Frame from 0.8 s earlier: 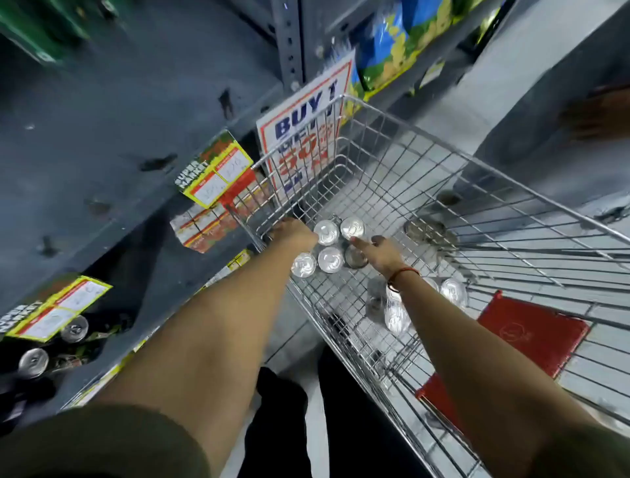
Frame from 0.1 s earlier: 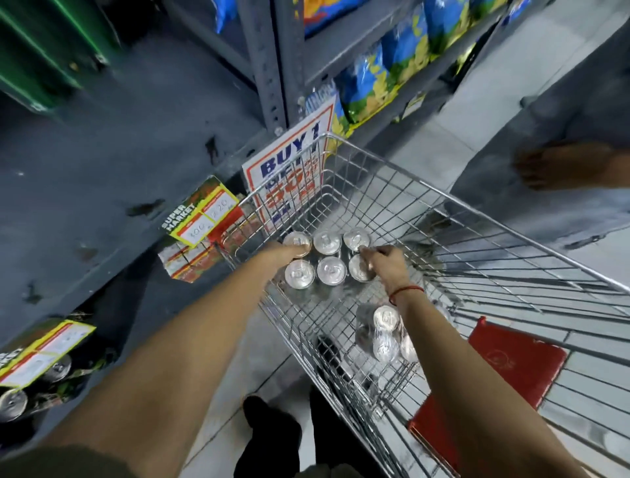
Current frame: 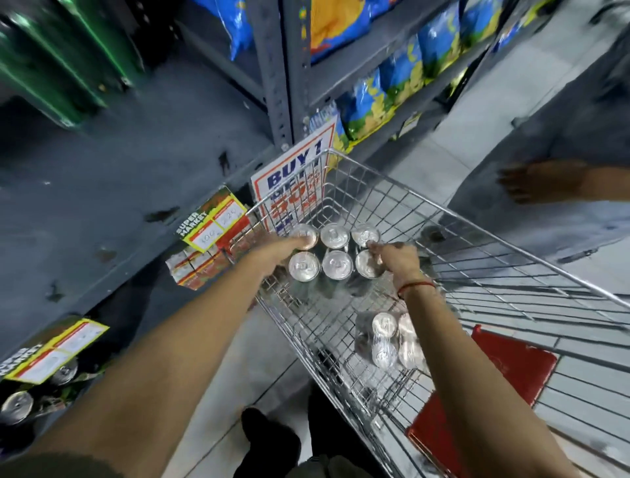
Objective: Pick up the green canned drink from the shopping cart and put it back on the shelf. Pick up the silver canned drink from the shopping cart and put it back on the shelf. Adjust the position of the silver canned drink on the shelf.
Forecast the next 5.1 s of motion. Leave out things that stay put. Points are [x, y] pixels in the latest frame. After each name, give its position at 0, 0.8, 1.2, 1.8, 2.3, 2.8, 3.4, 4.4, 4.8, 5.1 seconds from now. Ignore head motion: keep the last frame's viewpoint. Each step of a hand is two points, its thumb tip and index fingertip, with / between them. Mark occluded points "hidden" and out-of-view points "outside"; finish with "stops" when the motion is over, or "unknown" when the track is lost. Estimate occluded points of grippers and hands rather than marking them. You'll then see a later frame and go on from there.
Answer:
six-pack of green cans: [335, 258] [187, 136] [152, 135] [117, 123] [118, 131] stops
six-pack of silver cans: [392, 341] [392, 341] [392, 341] [392, 341] [408, 338] [408, 336] [377, 297] outside outside outside
left hand: [317, 240]/[299, 246] [78, 96]/[47, 107] [63, 115]/[49, 117] [169, 141]/[128, 106] [379, 311]/[375, 295] [394, 339]/[373, 333] [348, 266]/[335, 272] outside outside outside
right hand: [366, 243]/[375, 251] [197, 38]/[248, 42] [142, 43]/[198, 46] [285, 152]/[294, 166] [413, 356]/[414, 369] [421, 328]/[434, 342] [407, 270]/[415, 288] outside outside outside

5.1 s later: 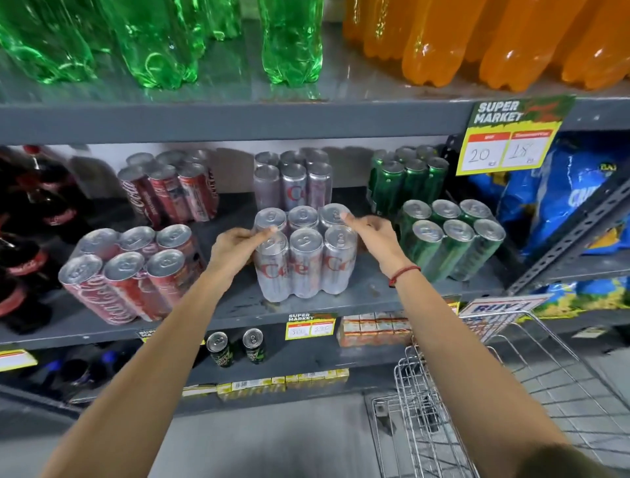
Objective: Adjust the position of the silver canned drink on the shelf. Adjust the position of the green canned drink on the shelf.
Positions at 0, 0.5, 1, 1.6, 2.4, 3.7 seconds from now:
left hand: [273, 225]/[260, 240] [288, 299]/[267, 273] [290, 310]/[268, 277] [290, 310]/[270, 280] [392, 310]/[392, 300] [426, 293]/[401, 271]
right hand: [340, 214]/[355, 233] [325, 292]/[339, 267] [331, 309]/[343, 276] [333, 304]/[344, 275] [455, 288]/[479, 282] [465, 290]/[480, 266]

